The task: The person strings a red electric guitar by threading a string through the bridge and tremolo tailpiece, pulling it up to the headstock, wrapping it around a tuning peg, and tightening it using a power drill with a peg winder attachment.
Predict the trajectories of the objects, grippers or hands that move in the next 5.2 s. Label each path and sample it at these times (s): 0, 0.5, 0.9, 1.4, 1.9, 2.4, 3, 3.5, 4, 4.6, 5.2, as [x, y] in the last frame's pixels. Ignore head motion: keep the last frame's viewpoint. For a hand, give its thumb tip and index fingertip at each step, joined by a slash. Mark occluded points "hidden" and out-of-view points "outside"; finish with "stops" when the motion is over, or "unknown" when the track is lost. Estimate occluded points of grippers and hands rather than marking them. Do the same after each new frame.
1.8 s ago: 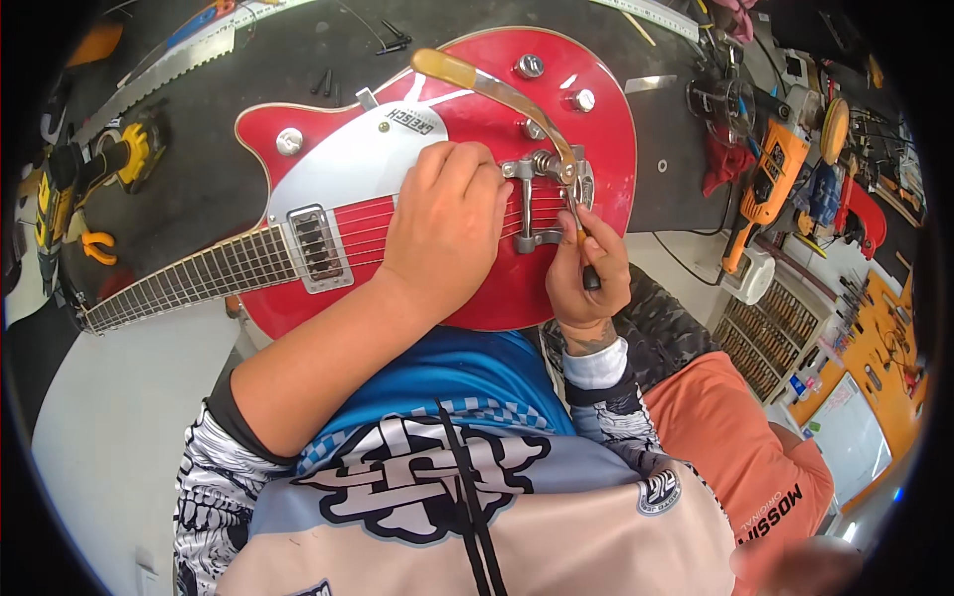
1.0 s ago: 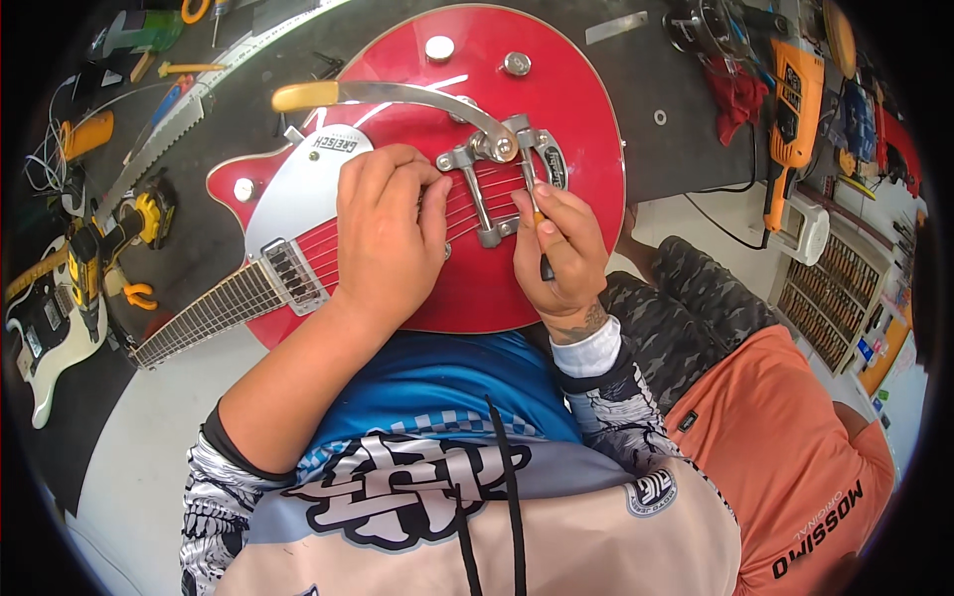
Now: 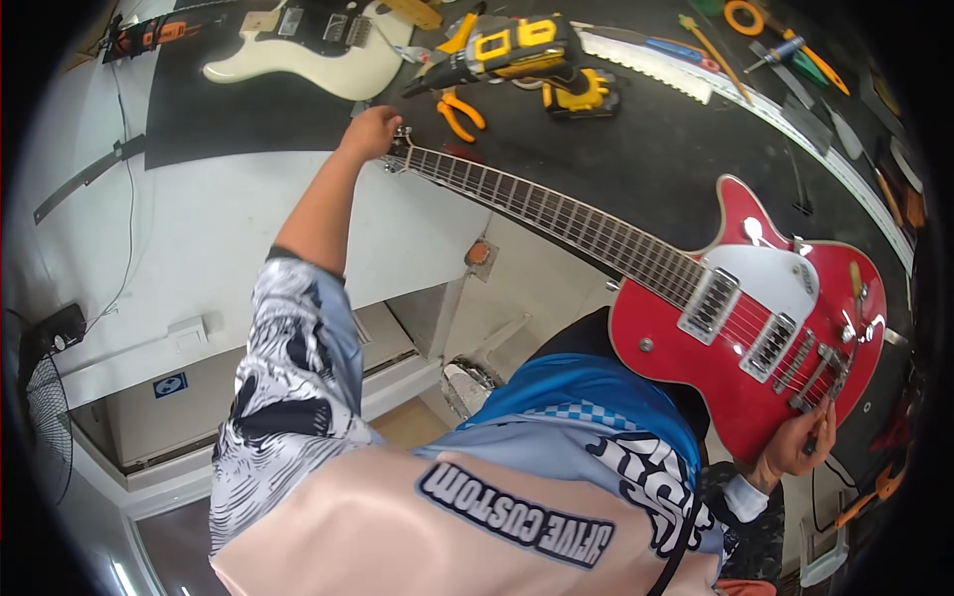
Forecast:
left hand: [408, 114]/[401, 112] [429, 126]/[414, 116] [434, 122]/[429, 118] [420, 131]/[425, 118] [418, 100]/[430, 106] [406, 124]/[409, 124] [392, 115]/[397, 118] [396, 117]/[398, 116] [389, 116]/[393, 121] [399, 119]/[399, 119] [386, 125]/[391, 115]

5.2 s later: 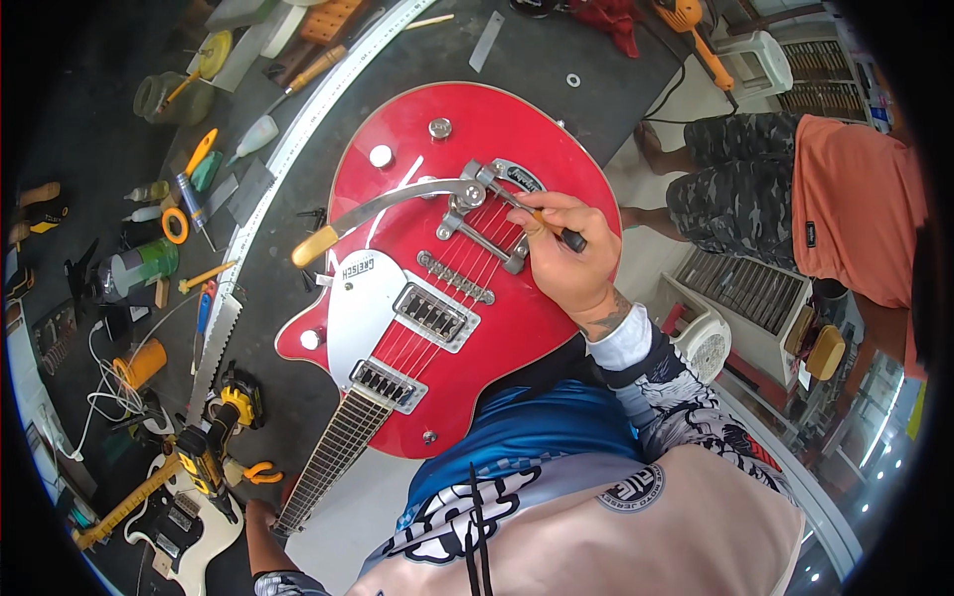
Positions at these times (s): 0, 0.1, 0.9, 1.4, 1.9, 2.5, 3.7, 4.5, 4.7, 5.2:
small screwdriver with orange and black handle: [550, 225] [549, 220] [548, 217] [550, 208] [556, 193] [624, 141] [608, 143] [599, 139] stops
left hand: [271, 513]/[263, 505] [266, 521]/[263, 516] [276, 522]/[273, 515] [263, 504]/[258, 506] [271, 509]/[270, 512] [276, 504]/[275, 506] [372, 456]/[353, 441] [471, 213]/[458, 171] [471, 211]/[462, 169] [468, 213]/[467, 166]
right hand: [523, 210]/[547, 212] [522, 207]/[547, 207] [521, 205]/[548, 206] [522, 198]/[546, 195] [527, 188]/[558, 180] [594, 124]/[622, 126] [582, 141]/[604, 126] [585, 137]/[592, 123] stops

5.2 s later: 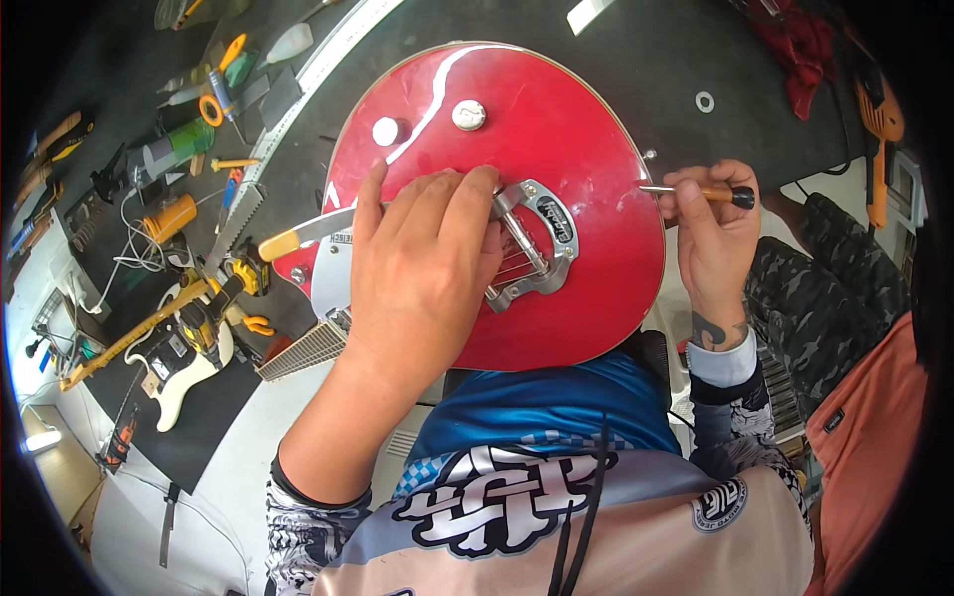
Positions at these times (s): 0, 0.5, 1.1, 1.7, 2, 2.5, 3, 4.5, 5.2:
small screwdriver with orange and black handle: [705, 192] [648, 221] [603, 189] [619, 181] [627, 177] [639, 171] [593, 197] [574, 216] [572, 214]
left hand: [476, 224]/[489, 175] [390, 325]/[375, 300] [296, 387]/[286, 380] [250, 373]/[246, 369] [248, 354]/[247, 346] [268, 365]/[259, 360] [411, 279]/[406, 259] [477, 301]/[449, 243] [490, 332]/[485, 270]
right hand: [688, 182]/[709, 165] [612, 223]/[603, 206] [575, 190]/[578, 156] [675, 126]/[677, 100] [696, 96]/[691, 73] [614, 164]/[614, 138] [570, 193]/[572, 162] [548, 212]/[553, 185] [545, 214]/[550, 181]

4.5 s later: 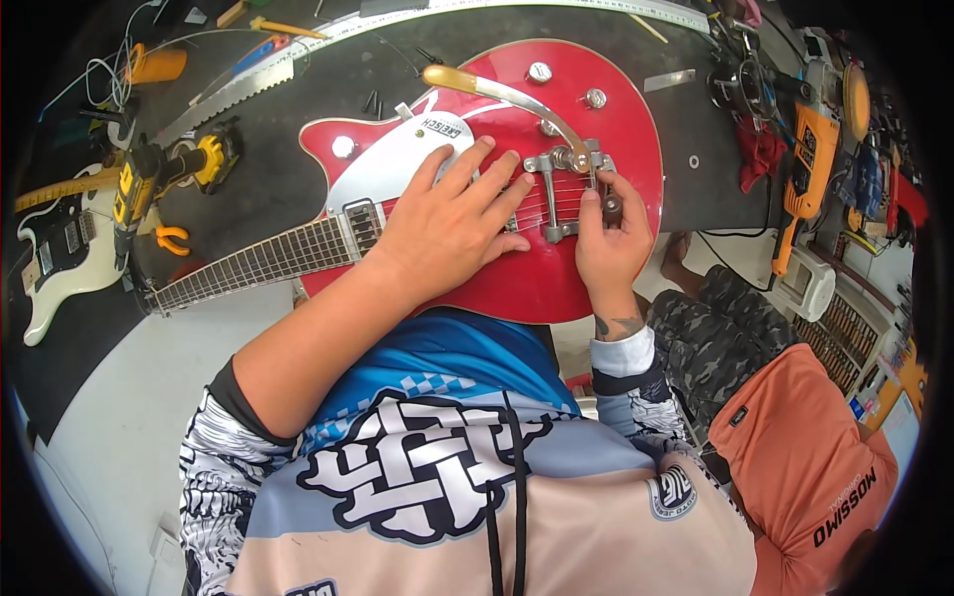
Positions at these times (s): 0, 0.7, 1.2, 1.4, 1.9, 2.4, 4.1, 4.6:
left hand: [514, 240]/[527, 176] [506, 275]/[540, 212] [513, 257]/[538, 202] [508, 258]/[536, 205] [509, 258]/[539, 202] [508, 258]/[539, 202] [382, 260]/[368, 200] [557, 246]/[566, 186]
right hand: [587, 190]/[599, 172] [588, 189]/[599, 169] [588, 187]/[596, 167] [591, 190]/[599, 171] [591, 193]/[599, 174] [596, 193]/[603, 174] [607, 170]/[605, 148] [608, 174]/[603, 148]

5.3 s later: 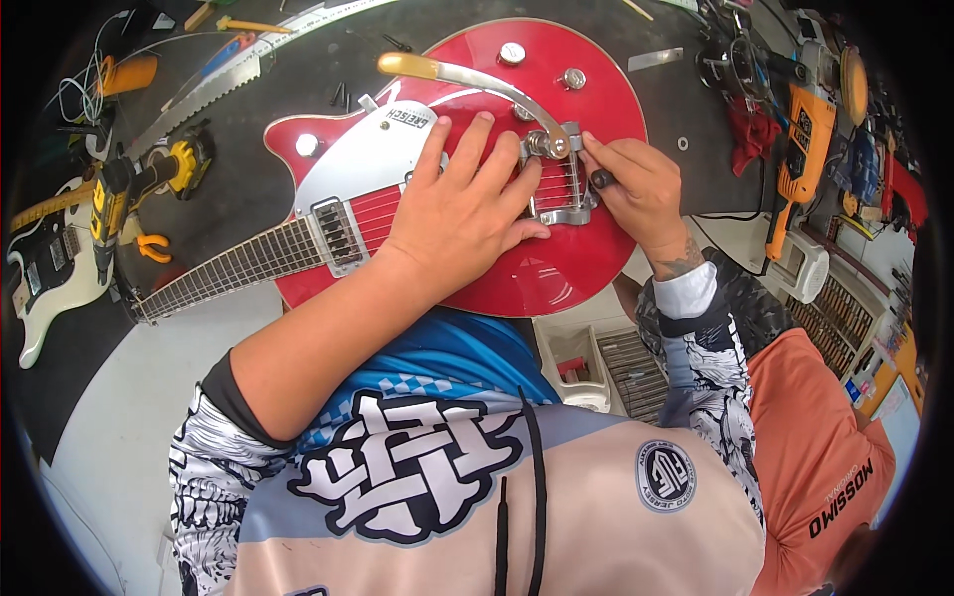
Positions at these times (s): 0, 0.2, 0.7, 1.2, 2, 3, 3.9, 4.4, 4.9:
small screwdriver with orange and black handle: [595, 174] [597, 172] [595, 187] [590, 181] [599, 176] [598, 175] [632, 181] [666, 188] [578, 294]
left hand: [534, 227]/[532, 165] [532, 227]/[534, 165] [529, 224]/[536, 164] [529, 221]/[535, 163] [571, 258]/[544, 182] [604, 220]/[560, 156] [611, 226]/[553, 145] [450, 291]/[455, 206] [138, 272]/[140, 258]
right hand: [588, 158]/[582, 133] [588, 159]/[582, 131] [580, 175]/[585, 161] [569, 170]/[579, 150] [574, 166]/[584, 149] [569, 166]/[578, 150] [601, 163]/[609, 145] [637, 167]/[644, 149] [548, 264]/[576, 240]

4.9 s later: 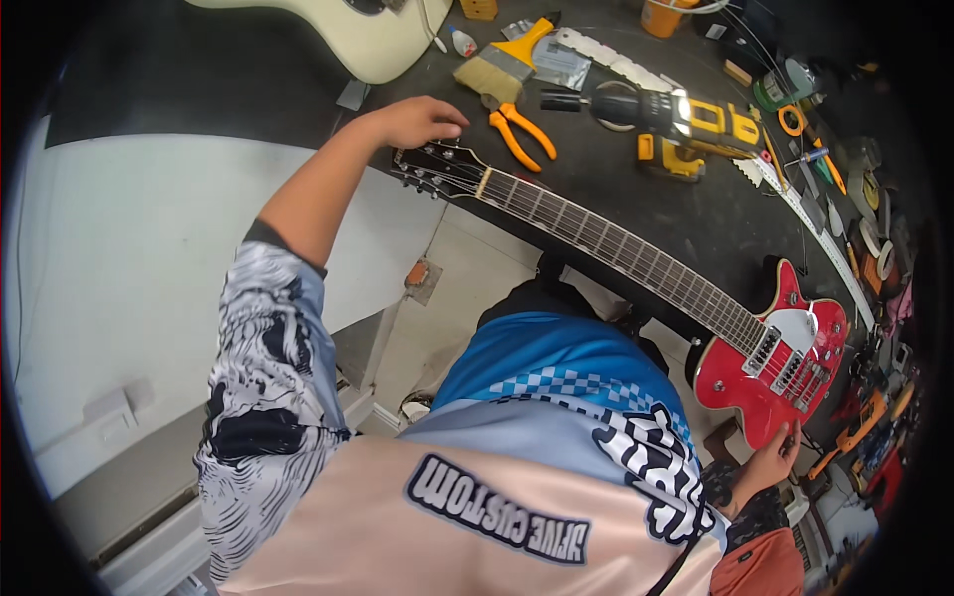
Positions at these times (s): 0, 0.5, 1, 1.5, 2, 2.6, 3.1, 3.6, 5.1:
small screwdriver with orange and black handle: [789, 443] [773, 458] [776, 449] [820, 440] [812, 421] [811, 406] stops
left hand: [459, 125]/[464, 116] [484, 146]/[463, 140] [437, 134]/[434, 137] [398, 126]/[392, 126] [388, 121]/[385, 122] stops
right hand: [791, 422]/[797, 417] [776, 436]/[784, 433] [779, 433]/[786, 432] [824, 430]/[819, 426] [816, 407]/[818, 409] [811, 387]/[816, 396] stops

